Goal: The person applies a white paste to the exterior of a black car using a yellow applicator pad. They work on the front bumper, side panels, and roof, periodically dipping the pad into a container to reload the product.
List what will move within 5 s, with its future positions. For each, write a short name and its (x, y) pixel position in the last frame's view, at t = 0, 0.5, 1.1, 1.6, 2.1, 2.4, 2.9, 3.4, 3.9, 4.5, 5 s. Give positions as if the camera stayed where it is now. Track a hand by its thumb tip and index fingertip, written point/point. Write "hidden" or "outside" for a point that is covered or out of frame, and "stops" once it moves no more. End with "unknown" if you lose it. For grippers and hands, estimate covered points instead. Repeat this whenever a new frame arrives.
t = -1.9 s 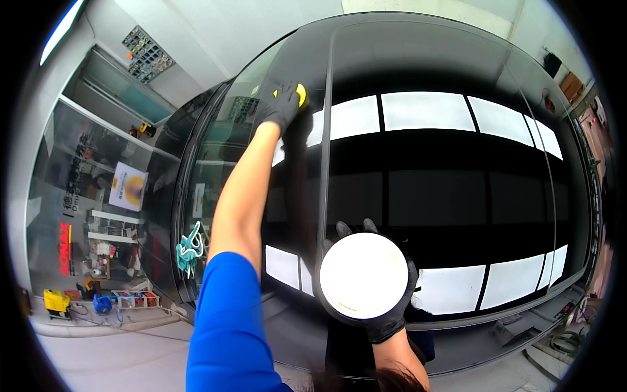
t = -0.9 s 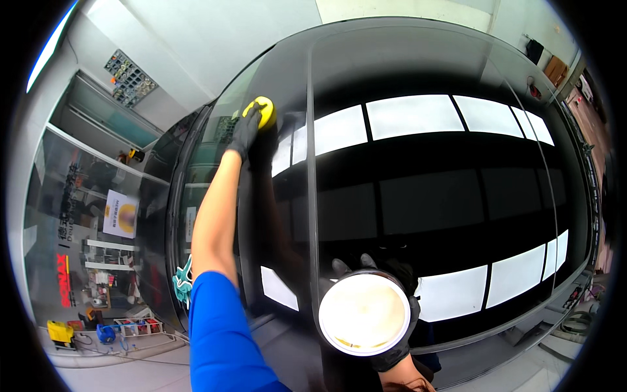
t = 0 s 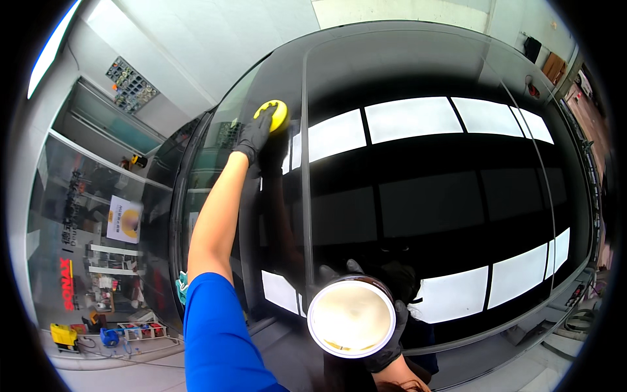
round yellow applicator pad: (271, 116) (267, 109) (285, 109) (281, 152) (253, 168) (237, 144) (272, 129) (282, 156) (266, 148) (281, 184) (267, 166)
left hand: (266, 114)/(272, 102) (265, 108)/(267, 99) (293, 111)/(292, 100) (284, 158)/(284, 141) (263, 174)/(256, 155) (245, 147)/(239, 133) (281, 132)/(278, 116) (289, 163)/(291, 143) (274, 142)/(281, 128) (285, 186)/(288, 164) (276, 171)/(281, 153)
right hand: (405, 291)/(347, 271) (399, 299)/(346, 271) (419, 299)/(349, 263) (406, 292)/(349, 258) (403, 290)/(346, 256) (401, 299)/(341, 263) (399, 291)/(336, 260) (398, 294)/(343, 265) (395, 293)/(346, 265) (399, 287)/(348, 265) (398, 289)/(347, 270)

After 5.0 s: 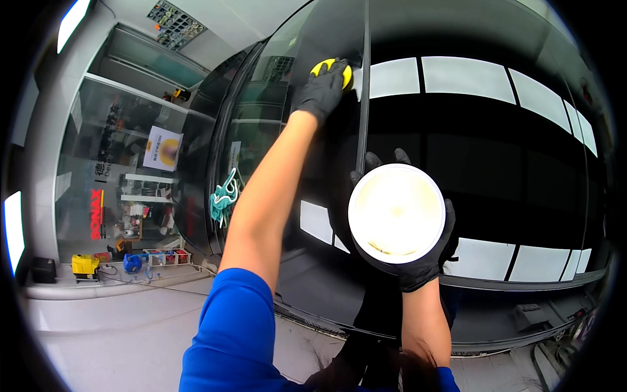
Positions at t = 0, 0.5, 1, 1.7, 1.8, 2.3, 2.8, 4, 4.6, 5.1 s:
round yellow applicator pad: (331, 75) (340, 114) (293, 102) (290, 146) (292, 122) (302, 123) (344, 123) (325, 161) (323, 188) (289, 170)
round tub of white paste: (397, 214) (405, 213) (401, 215) (403, 213) (400, 213) (398, 210) (417, 198) (434, 187) (442, 188) (437, 182)
left hand: (340, 81)/(346, 66) (345, 118)/(353, 98) (298, 107)/(303, 90) (294, 149)/(295, 128) (295, 129)/(294, 110) (309, 133)/(312, 115) (350, 132)/(357, 112) (339, 169)/(344, 142) (329, 195)/(334, 166) (301, 179)/(299, 155)
right hand: (450, 203)/(402, 174) (454, 198)/(415, 169) (449, 199)/(413, 175) (455, 197)/(413, 169) (451, 195)/(409, 168) (452, 202)/(412, 175) (462, 198)/(427, 168) (455, 189)/(440, 162) (477, 186)/(438, 145) (474, 183)/(435, 150)

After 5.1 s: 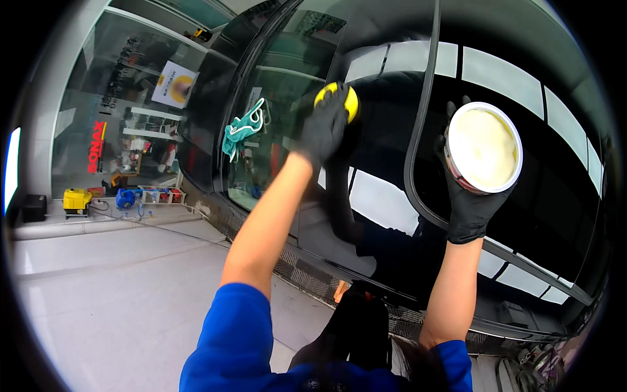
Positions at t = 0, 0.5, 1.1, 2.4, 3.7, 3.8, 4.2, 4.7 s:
round yellow applicator pad: (336, 104) (334, 89) (342, 103) (367, 151) (370, 160) (346, 194) (335, 203) (321, 210)
left hand: (347, 115)/(349, 92) (344, 102)/(341, 79) (345, 118)/(347, 97) (371, 167)/(387, 150) (367, 182)/(379, 163) (349, 207)/(364, 190) (338, 213)/(349, 196) (323, 226)/(332, 210)
right hand: (517, 157)/(486, 120) (513, 157)/(485, 122) (515, 163)/(488, 126) (512, 161)/(487, 126) (519, 159)/(499, 125) (521, 158)/(501, 125) (519, 157)/(498, 126) (521, 154)/(499, 119)

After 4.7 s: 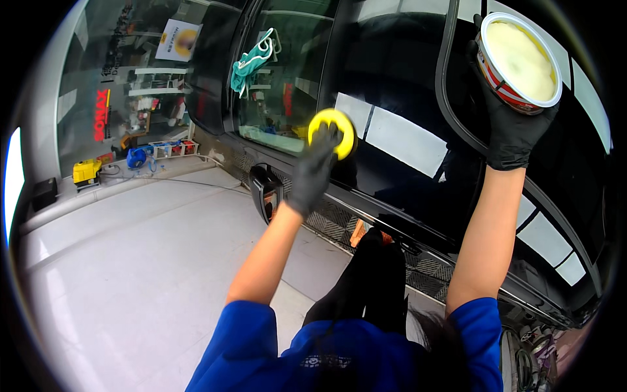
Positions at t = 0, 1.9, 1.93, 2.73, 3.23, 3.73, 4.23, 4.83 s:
round yellow applicator pad: (331, 134) (371, 94) (386, 100) (394, 56) (405, 103) (397, 174) (382, 154) (359, 193)
round tub of white paste: (519, 62) (511, 57) (512, 58) (530, 293) (499, 327) (483, 334) (461, 347) (372, 338)
left hand: (334, 153)/(343, 133) (374, 117)/(378, 101) (387, 123)/(391, 109) (407, 70)/(411, 45) (416, 118)/(423, 89) (397, 174)/(409, 157) (396, 157)/(403, 152) (328, 290)/(358, 289)
right hand: (552, 80)/(525, 44) (549, 84)/(521, 47) (549, 85)/(521, 47) (540, 305)/(551, 267) (506, 346)/(516, 322) (466, 328)/(500, 330) (478, 363)/(484, 326) (400, 354)/(398, 309)

